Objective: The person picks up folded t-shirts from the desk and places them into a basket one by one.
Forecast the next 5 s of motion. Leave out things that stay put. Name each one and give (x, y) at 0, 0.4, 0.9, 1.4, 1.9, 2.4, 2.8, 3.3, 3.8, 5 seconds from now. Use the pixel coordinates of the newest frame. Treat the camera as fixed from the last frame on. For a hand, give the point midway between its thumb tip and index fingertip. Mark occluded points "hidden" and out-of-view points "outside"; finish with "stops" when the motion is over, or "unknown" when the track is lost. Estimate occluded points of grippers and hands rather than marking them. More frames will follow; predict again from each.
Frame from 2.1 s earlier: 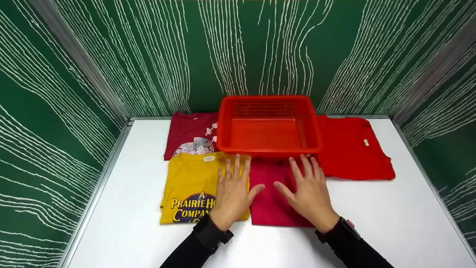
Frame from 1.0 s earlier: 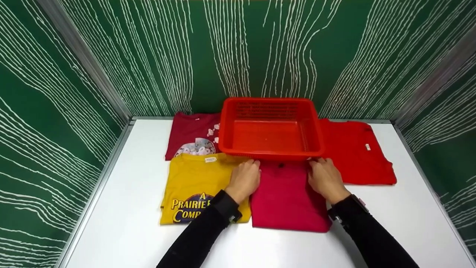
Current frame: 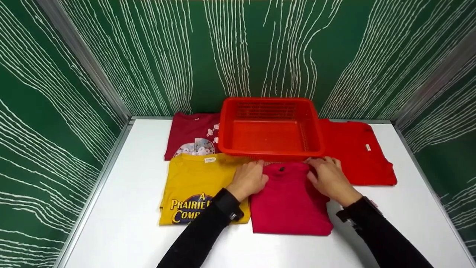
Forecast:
plain magenta t-shirt: (289, 197) (290, 192) (285, 170) (279, 152) (273, 135) (269, 135) (267, 142) (268, 138) (266, 133) (267, 133)
left hand: (272, 171) (274, 166) (266, 155) (257, 135) (254, 108) (253, 103) (252, 113) (253, 115) (253, 113) (260, 117)
right hand: (317, 166) (323, 165) (329, 155) (333, 134) (325, 107) (311, 104) (303, 113) (302, 118) (304, 115) (298, 125)

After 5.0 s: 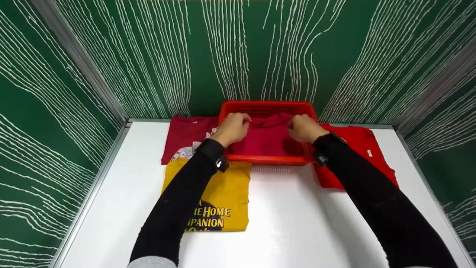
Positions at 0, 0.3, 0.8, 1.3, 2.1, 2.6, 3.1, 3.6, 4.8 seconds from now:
plain bright red t-shirt: (353, 156) (353, 156) (353, 156) (353, 156) (354, 159) (356, 161) (359, 168) (359, 182) (360, 191)
left hand: (259, 120) (265, 129) (268, 155) (266, 180) (266, 185) (270, 184) (283, 188) (294, 191) (329, 192)
right hand: (298, 129) (293, 128) (316, 142) (344, 158) (338, 160) (340, 163) (343, 172) (347, 188) (363, 197)

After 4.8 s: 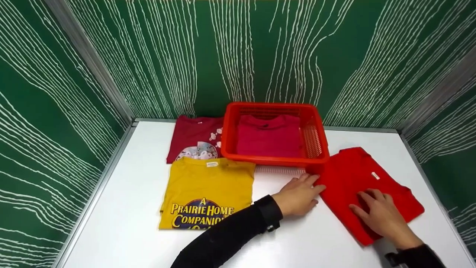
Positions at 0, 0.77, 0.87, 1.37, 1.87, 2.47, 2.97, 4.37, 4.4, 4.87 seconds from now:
plain bright red t-shirt: (363, 193) (361, 197) (359, 197) (358, 197) (354, 204) (338, 207) (318, 206) (293, 204) stops
left hand: (331, 194) (339, 203) (340, 209) (340, 197) (337, 211) (320, 214) (302, 210) (270, 173) (270, 173) (273, 176)
right hand: (365, 200) (373, 199) (372, 198) (382, 189) (376, 193) (358, 195) (336, 193) (334, 171) (333, 171) (329, 173)

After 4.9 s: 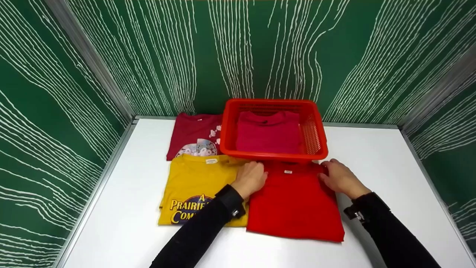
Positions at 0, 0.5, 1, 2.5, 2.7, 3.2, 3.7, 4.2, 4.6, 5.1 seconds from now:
plain bright red t-shirt: (294, 200) (298, 202) (297, 192) (277, 137) (276, 136) (274, 136) (272, 137) (270, 133) stops
left hand: (273, 173) (275, 170) (273, 159) (248, 105) (250, 102) (251, 99) (251, 106) (251, 108) (250, 105) (249, 101)
right hand: (329, 169) (334, 167) (348, 164) (331, 108) (325, 105) (319, 104) (313, 112) (313, 115) (313, 111) (311, 108)

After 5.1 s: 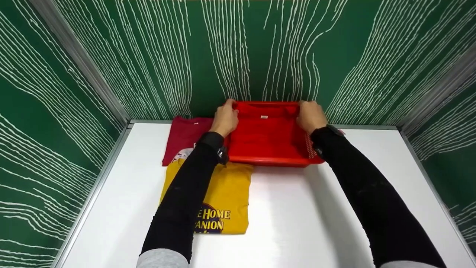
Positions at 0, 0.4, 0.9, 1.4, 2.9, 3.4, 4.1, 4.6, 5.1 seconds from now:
yellow printed t-shirt: (207, 197) (207, 197) (207, 197) (207, 197) (206, 196) (215, 199) (234, 202) (251, 202) (267, 203)
left hand: (246, 104) (256, 121) (261, 151) (266, 152) (195, 186) (204, 188) (225, 191) (239, 193) (251, 198)
right hand: (309, 111) (299, 128) (302, 156) (294, 152) (243, 194) (250, 196) (269, 196) (285, 196) (301, 197)

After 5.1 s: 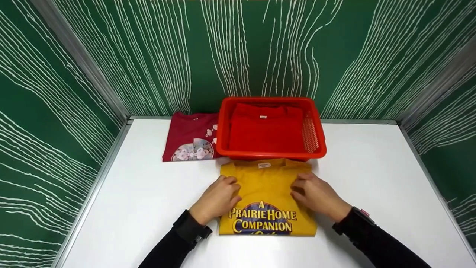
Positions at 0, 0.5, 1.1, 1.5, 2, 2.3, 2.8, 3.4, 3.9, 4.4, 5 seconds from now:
yellow printed t-shirt: (266, 197) (270, 198) (270, 198) (270, 198) (269, 198) (269, 192) (270, 168) (270, 147) (269, 138) (270, 136) (269, 130)
left hand: (250, 192) (243, 171) (245, 164) (244, 167) (242, 169) (240, 163) (237, 148) (236, 123) (240, 109) stops
right hand: (300, 191) (315, 171) (310, 165) (309, 168) (312, 168) (319, 164) (333, 151) (326, 122) (318, 109) (314, 115) (312, 114)

